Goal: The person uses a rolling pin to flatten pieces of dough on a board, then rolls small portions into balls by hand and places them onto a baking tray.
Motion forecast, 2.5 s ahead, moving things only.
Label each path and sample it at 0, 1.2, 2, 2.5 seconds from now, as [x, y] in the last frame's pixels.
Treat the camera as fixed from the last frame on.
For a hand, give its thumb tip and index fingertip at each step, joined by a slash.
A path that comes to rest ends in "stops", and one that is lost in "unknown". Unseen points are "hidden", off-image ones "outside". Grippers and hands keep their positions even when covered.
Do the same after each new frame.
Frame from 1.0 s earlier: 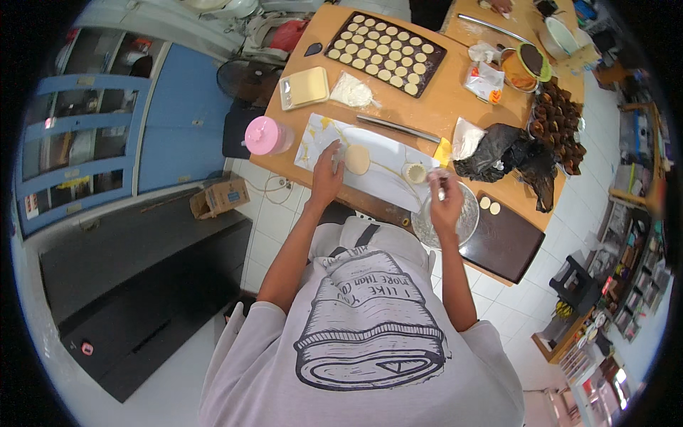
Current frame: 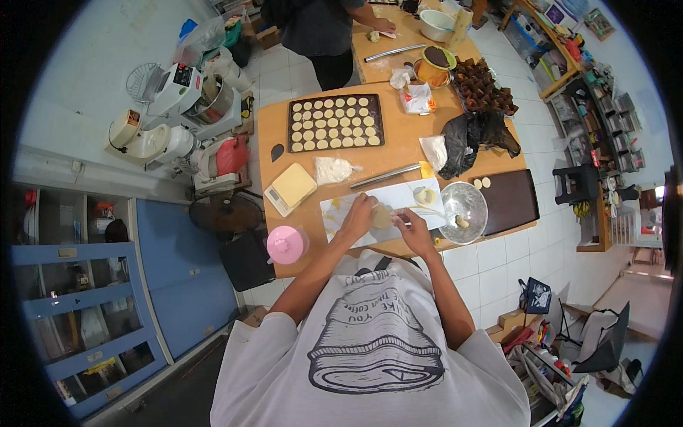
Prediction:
flattened round dough piece: [381, 217] [383, 220] [358, 255] [318, 261]
left hand: [373, 211]/[375, 204] [381, 212]/[380, 205] [328, 257]/[345, 227] [287, 260]/[307, 232]
right hand: [395, 219]/[394, 214] [388, 219]/[383, 215] [393, 230]/[385, 218] [352, 235]/[341, 216]

